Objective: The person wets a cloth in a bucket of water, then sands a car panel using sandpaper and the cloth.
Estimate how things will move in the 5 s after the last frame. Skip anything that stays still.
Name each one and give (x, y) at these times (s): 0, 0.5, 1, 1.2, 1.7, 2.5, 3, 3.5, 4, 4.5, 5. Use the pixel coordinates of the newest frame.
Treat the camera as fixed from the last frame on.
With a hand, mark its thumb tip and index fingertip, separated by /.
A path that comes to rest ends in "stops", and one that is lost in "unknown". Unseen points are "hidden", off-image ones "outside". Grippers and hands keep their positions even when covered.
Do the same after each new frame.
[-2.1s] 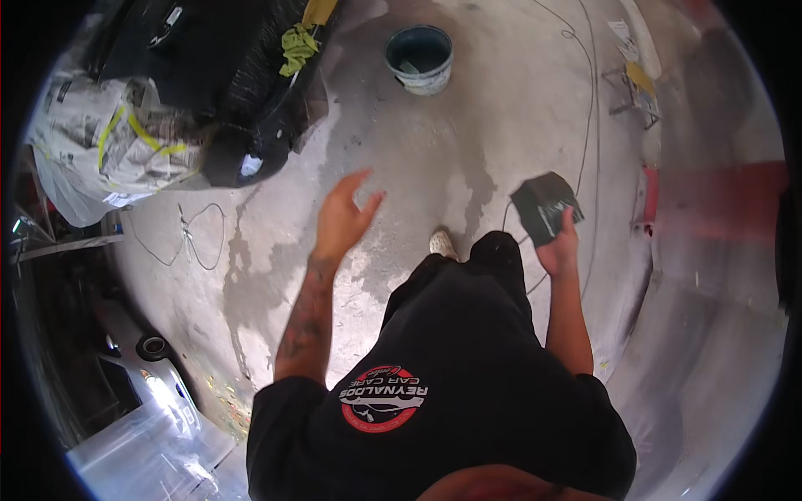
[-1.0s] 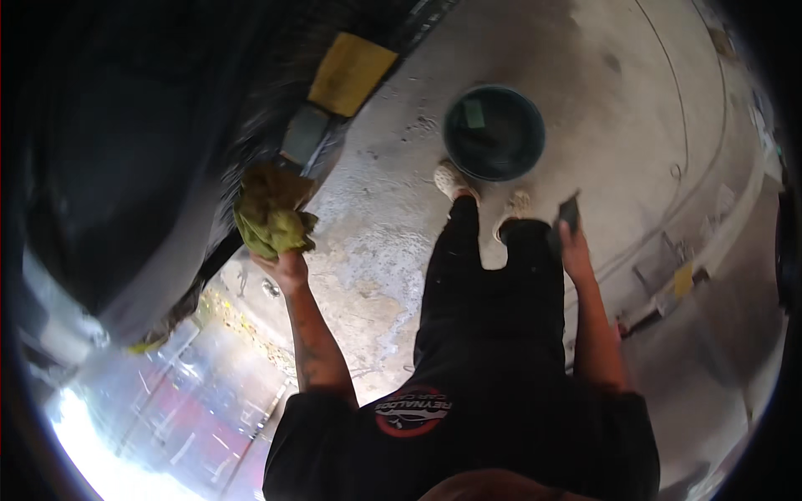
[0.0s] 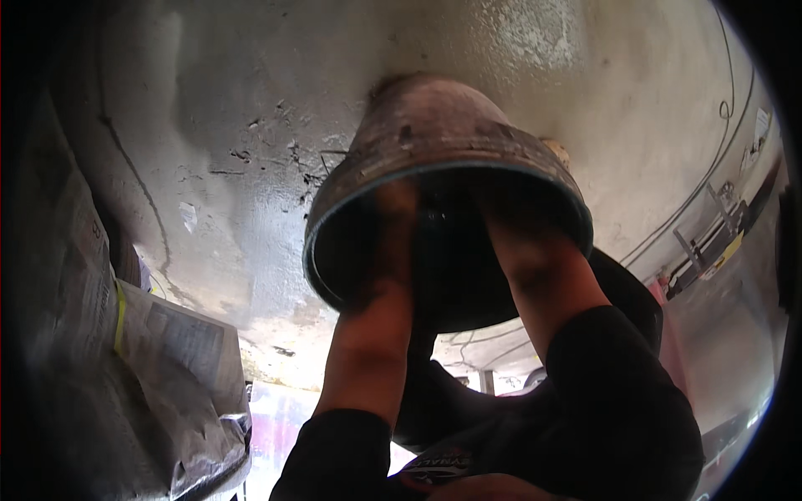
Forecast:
green cloth: (367, 427) (412, 251) hidden hidden hidden hidden hidden hidden hidden hidden hidden
yellow-backed gray sandpaper sheet: (492, 245) (463, 192) (713, 411) hidden hidden hidden hidden hidden hidden hidden hidden
left hand: (412, 172)/(388, 160) (410, 240)/(370, 206) unknown
right hand: (431, 152)/(427, 128) (477, 163)/(445, 159) unknown

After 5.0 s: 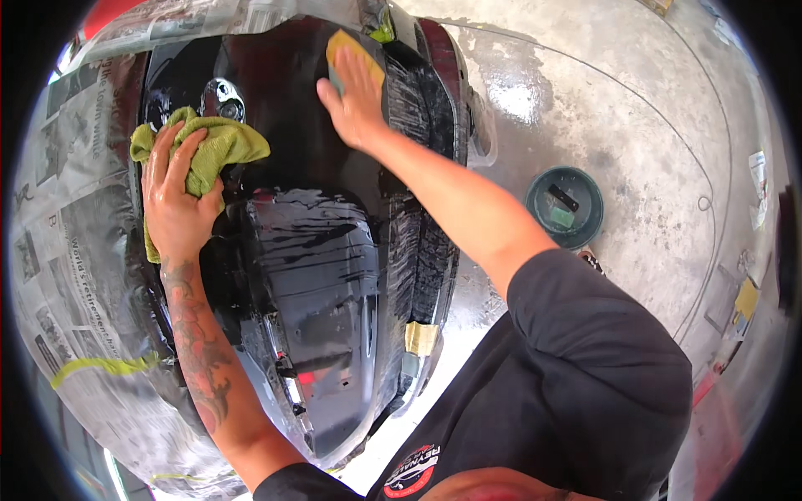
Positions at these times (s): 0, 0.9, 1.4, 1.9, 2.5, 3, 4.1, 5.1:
yellow-backed gray sandpaper sheet: (355, 65) (375, 149) (374, 170) (370, 138) (370, 89) (292, 124) (371, 201) (296, 30)
right hand: (316, 88)/(343, 51) (344, 189)/(363, 145) (351, 214)/(363, 172) (341, 176)/(359, 132) (337, 119)/(363, 83) (267, 186)/(271, 120) (348, 238)/(361, 190) (271, 66)/(280, 31)

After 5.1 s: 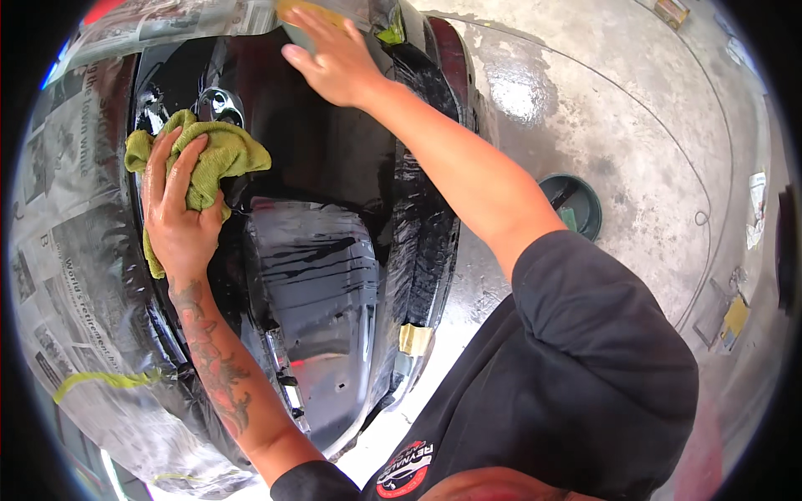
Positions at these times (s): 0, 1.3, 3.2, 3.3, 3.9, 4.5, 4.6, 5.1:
green cloth: (200, 155) hidden (203, 228) (204, 226) (184, 217) (230, 330) stops
yellow-backed gray sandpaper sheet: (313, 18) (387, 43) (282, 75) (283, 52) (210, 108) (191, 60) (220, 36) (192, 147)
right hand: (283, 56)/(295, 17) (371, 57)/(385, 32) (247, 143)/(256, 73) (240, 119)/(254, 52) (192, 160)/(174, 105) (154, 123)/(157, 60) (155, 107)/(163, 45) (176, 197)/(152, 136)

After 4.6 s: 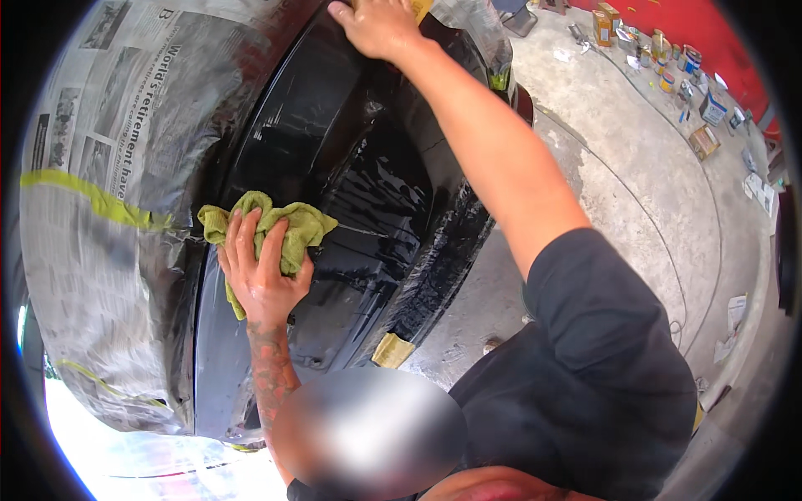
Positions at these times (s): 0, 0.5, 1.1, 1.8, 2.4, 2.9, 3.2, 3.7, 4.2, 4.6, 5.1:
green cloth: (267, 233) (266, 229) (222, 274) (244, 304) (257, 285) (260, 281) (260, 282) (258, 285) stops
yellow-backed gray sandpaper sheet: (403, 8) (340, 63) (301, 126) (302, 122) (372, 13) (415, 3) (417, 8) (346, 60) (439, 23) (429, 48) (427, 92)
left hand: (295, 251)/(282, 221) (293, 243)/(279, 227) (228, 281)/(210, 268) (260, 309)/(247, 298) (277, 295)/(268, 281) (281, 294)/(273, 276) (280, 297)/(271, 277) (281, 298)/(267, 279) stops
right hand: (326, 16)/outside (297, 90)/(312, 34) (270, 188)/(266, 125) (262, 167)/(271, 105) (321, 32)/outside (346, 2)/outside (359, 14)/outside (309, 112)/(319, 59) (370, 27)/outside (384, 69)/(417, 31) (382, 122)/(417, 78)

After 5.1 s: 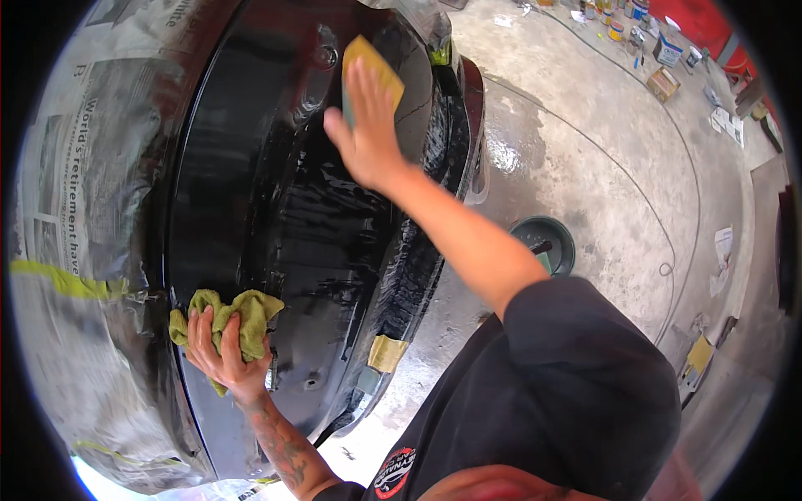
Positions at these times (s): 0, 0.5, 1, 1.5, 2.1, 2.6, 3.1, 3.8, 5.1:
green cloth: (228, 324) (227, 327) (226, 325) (222, 312) (212, 364) (213, 401) (211, 401) (214, 402) (221, 379)
yellow-backed gray sandpaper sheet: (371, 78) (386, 124) (396, 143) (357, 46) (238, 168) (217, 292) (228, 348) (226, 347) (225, 202)
left hand: (258, 325)/(232, 311) (257, 329)/(230, 315) (258, 330)/(227, 315) (249, 313)/(231, 290) (235, 364)/(221, 352) (233, 396)/(218, 393) (233, 395)/(219, 394) (236, 395)/(225, 394) (242, 373)/(232, 366)
right hand: (326, 119)/(357, 64) (345, 152)/(373, 99) (358, 174)/(386, 122) (312, 86)/(332, 32) (208, 238)/(200, 171) (212, 344)/(191, 301) (231, 378)/(196, 355) (223, 375)/(197, 350) (197, 261)/(191, 199)

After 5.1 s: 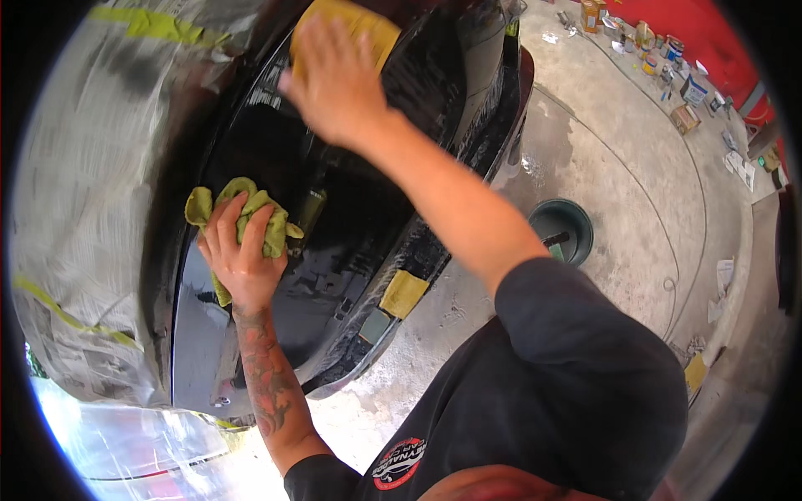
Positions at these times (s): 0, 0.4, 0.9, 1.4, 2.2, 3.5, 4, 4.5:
green cloth: (244, 223) (261, 190) (256, 202) (255, 208) (254, 210) (253, 208) (261, 192) (216, 281)
yellow-backed gray sandpaper sheet: (345, 39) outside outside outside outside outside outside (335, 78)
left hand: (270, 228)/(268, 204) (288, 204)/(287, 177) (281, 215)/(273, 195) (282, 220)/(272, 202) (282, 218)/(271, 201) (280, 219)/(269, 198) (287, 208)/(281, 183) (237, 282)/(228, 264)
right hand: (287, 82)/(311, 30) outside outside outside outside outside outside (295, 145)/(290, 87)

